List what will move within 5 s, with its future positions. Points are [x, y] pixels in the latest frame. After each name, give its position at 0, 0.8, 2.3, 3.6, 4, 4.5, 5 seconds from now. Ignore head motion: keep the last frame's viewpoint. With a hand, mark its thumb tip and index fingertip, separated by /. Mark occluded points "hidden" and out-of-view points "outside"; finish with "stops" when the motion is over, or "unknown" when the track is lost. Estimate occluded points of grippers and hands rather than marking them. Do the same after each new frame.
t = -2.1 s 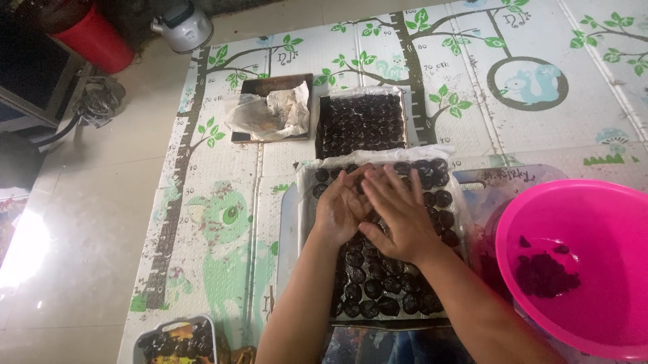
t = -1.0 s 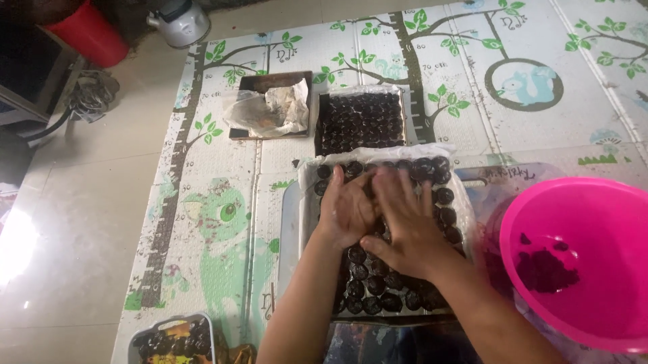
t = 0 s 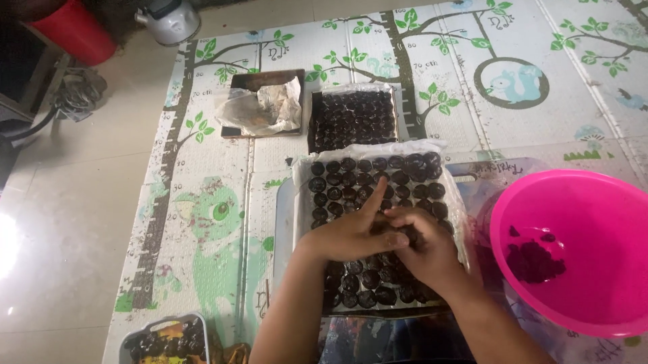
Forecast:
small dark chocolate dough ball: [397, 229] [398, 212] [392, 208] [394, 214] [394, 210] [412, 204] hidden
left hand: [401, 239]/[379, 178] [387, 220]/[388, 212] [387, 217]/[383, 203] [389, 220]/[390, 199] [388, 215]/[389, 202] [365, 193]/[361, 170] [354, 194]/[353, 172]
right hand: [383, 237]/[389, 223] [401, 226]/[405, 210] [402, 231]/[406, 206] [405, 229]/[405, 212] [403, 226]/[406, 208] [403, 202]/[400, 193] [395, 186]/[392, 179]

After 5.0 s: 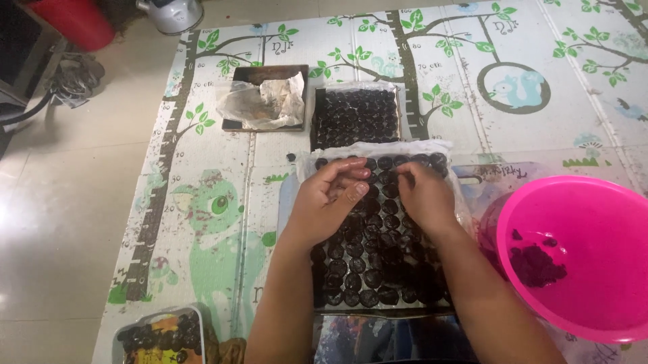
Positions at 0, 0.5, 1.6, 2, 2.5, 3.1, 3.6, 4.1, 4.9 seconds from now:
small dark chocolate dough piece: hidden hidden hidden hidden hidden hidden [560, 261] [551, 268] [377, 194]
left hand: [366, 185]/[364, 163] [366, 186]/[365, 163] [345, 191]/[334, 176] [346, 189]/[334, 177] [341, 190]/[330, 176] [344, 193]/[329, 175] [345, 194]/[330, 177] [346, 193]/[332, 175] [370, 187]/[372, 185]
right hand: [402, 180]/[399, 173] [402, 162]/[402, 162] [526, 246]/[504, 239] [523, 242]/[502, 251] [549, 271]/[536, 255] [558, 270]/[538, 259] [555, 280]/[546, 271] [549, 278]/[538, 248] [373, 205]/[373, 181]

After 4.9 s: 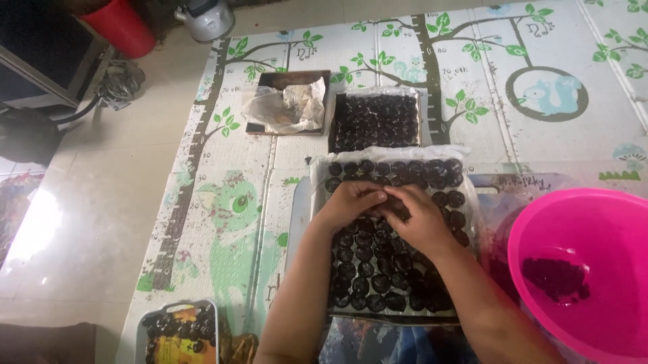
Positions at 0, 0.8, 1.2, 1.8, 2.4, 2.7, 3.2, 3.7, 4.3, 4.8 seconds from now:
small dark chocolate dough piece: [390, 201] [389, 194] [393, 197] [392, 192] [392, 198] [391, 189] stops
right hand: [385, 212]/[386, 188] [395, 198]/[392, 184] [394, 200]/[390, 186] [388, 205]/[391, 183] [391, 204]/[389, 187] [397, 196]/[398, 180] [392, 202]/[390, 179] [392, 201]/[395, 176] [401, 194]/[400, 185] [397, 200]/[397, 186]

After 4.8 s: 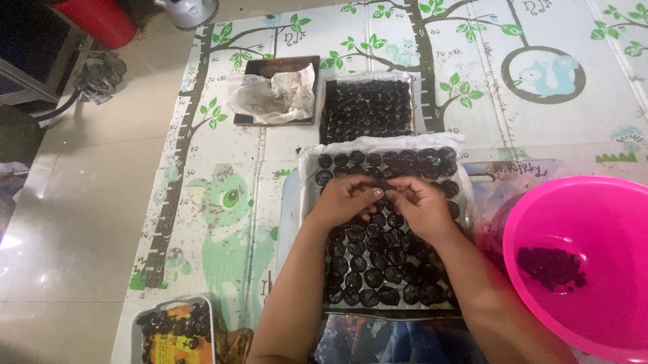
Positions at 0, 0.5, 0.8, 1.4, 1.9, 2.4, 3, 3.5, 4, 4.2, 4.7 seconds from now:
right hand: [392, 196]/[391, 182] [392, 193]/[391, 185] [394, 192]/[391, 185] [388, 194]/[390, 187] [393, 192]/[391, 185] [396, 189]/[391, 183] [386, 196]/[389, 178] [385, 200]/[390, 179] stops

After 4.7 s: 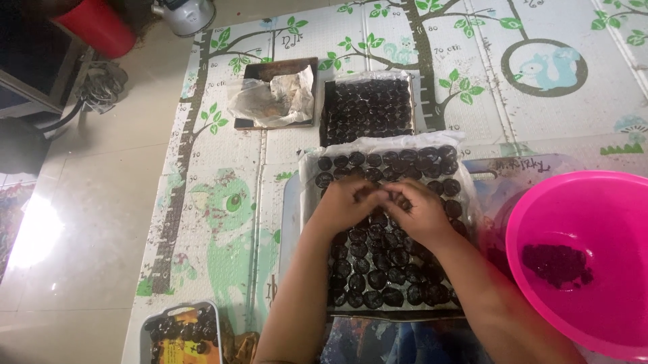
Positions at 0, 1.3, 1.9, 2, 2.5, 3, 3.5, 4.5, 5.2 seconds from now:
small dark chocolate dough piece: [386, 193] [382, 184] [385, 190] [384, 190] [386, 190] [384, 191] [384, 190] [383, 188] [345, 165]
left hand: [379, 192]/[375, 194] [375, 186]/[372, 175] [378, 193]/[379, 182] [376, 190]/[376, 185] [381, 196]/[377, 184] [377, 189]/[379, 189] [380, 197]/[379, 185] [373, 187]/[378, 183] [347, 167]/[347, 167]
right hand: [382, 201]/[385, 186] [391, 194]/[389, 181] [389, 195]/[388, 181] [385, 198]/[385, 180] [392, 194]/[390, 184] [388, 199]/[388, 181] [391, 195]/[389, 183] [393, 192]/[392, 185] [397, 188]/[391, 177]

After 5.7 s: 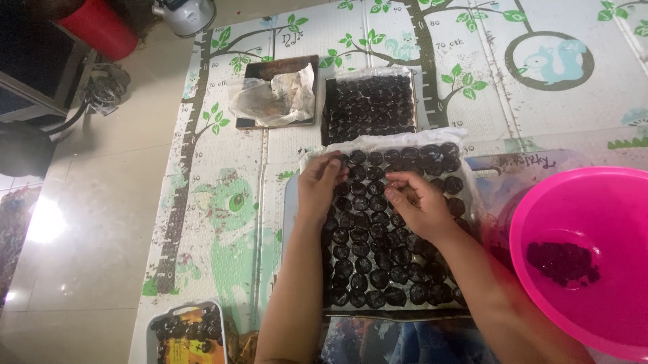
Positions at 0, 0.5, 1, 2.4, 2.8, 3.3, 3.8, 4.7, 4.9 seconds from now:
small dark chocolate dough piece: [342, 162] [382, 189] [385, 186] [358, 167] [360, 167] hidden hidden hidden hidden
left hand: [335, 162]/[339, 156] [377, 203]/[373, 190] [378, 193]/[380, 181] [367, 166]/[365, 155] [366, 164]/[366, 155] [363, 178]/[371, 156] [364, 185]/[354, 149] [297, 301]/[298, 278] [292, 297]/[291, 277]
right hand: [388, 191]/[387, 177] [389, 191]/[387, 184] [392, 193]/[390, 183] [373, 226]/[372, 205] [373, 226]/[373, 206] [373, 226]/[373, 204] [449, 275]/[459, 240] [584, 241]/[568, 242] [597, 259]/[592, 235]

